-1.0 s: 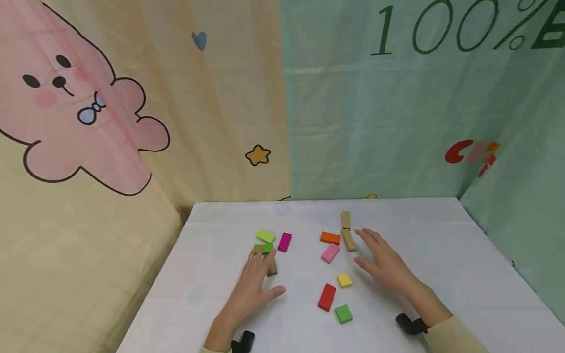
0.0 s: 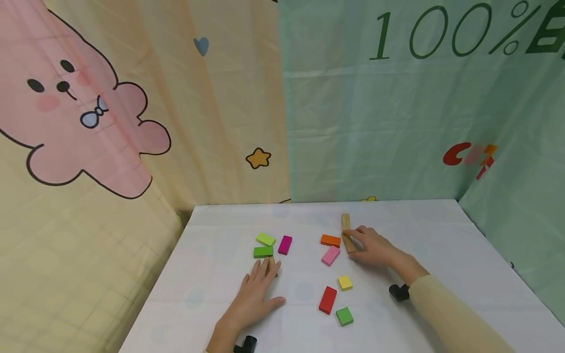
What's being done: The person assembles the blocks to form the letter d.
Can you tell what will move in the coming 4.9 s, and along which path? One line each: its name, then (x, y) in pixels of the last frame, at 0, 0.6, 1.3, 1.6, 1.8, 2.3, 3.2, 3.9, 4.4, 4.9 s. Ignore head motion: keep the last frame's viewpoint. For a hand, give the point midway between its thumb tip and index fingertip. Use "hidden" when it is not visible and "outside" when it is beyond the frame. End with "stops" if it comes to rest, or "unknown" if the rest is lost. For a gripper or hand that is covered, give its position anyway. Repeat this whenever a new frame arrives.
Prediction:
natural wooden block: (349, 243) (349, 243) (350, 248) (352, 250) (354, 252) (356, 260) (357, 274) (357, 281) stops
left hand: (280, 282) (281, 278) (293, 270) (305, 266) (314, 267) (335, 273) (349, 277) (351, 283) (354, 285) (355, 284)
right hand: (345, 246) (345, 247) (347, 248) (348, 250) (350, 254) (352, 262) (354, 276) (354, 284) stops

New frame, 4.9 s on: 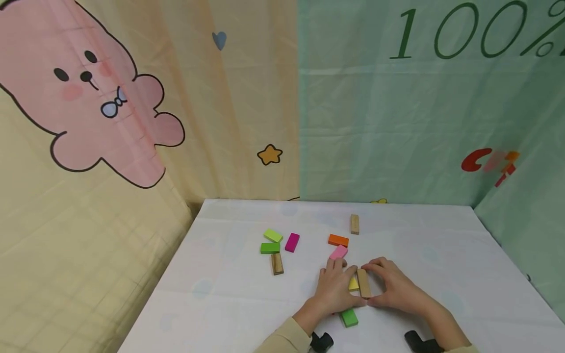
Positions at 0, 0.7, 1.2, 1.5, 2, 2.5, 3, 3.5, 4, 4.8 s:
right hand: (362, 286) (362, 287) (368, 277) (369, 260) (366, 241) (361, 227) (357, 225) (355, 227) (355, 228) (359, 234)

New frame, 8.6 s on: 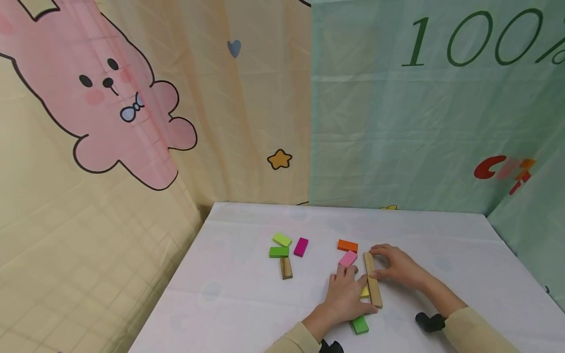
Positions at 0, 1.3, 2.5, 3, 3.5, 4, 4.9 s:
right hand: (368, 265) (367, 265) (367, 252) (356, 246) (350, 247) stops

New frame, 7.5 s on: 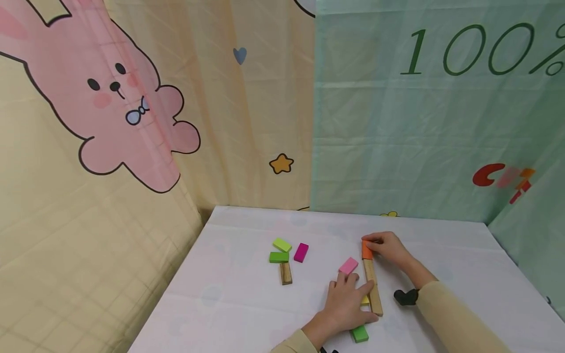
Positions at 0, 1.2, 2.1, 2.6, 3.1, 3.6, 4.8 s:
right hand: (364, 244) (362, 247) (361, 248) (361, 248) (361, 246) (353, 252) (348, 265)

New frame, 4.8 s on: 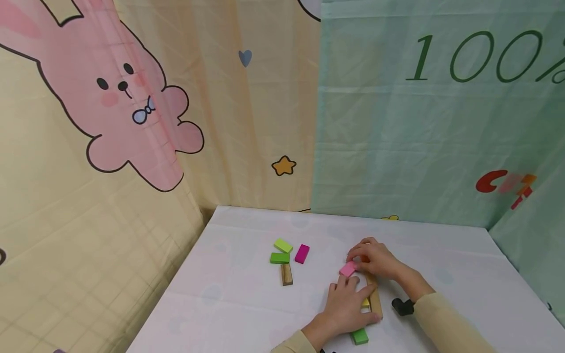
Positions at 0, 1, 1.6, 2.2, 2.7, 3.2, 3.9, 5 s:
light pink block: (348, 269) (344, 262) (347, 253) (355, 247) (359, 240) stops
right hand: (349, 267) (348, 260) (346, 244) (352, 237) (357, 229) (360, 225) (362, 228) (359, 234)

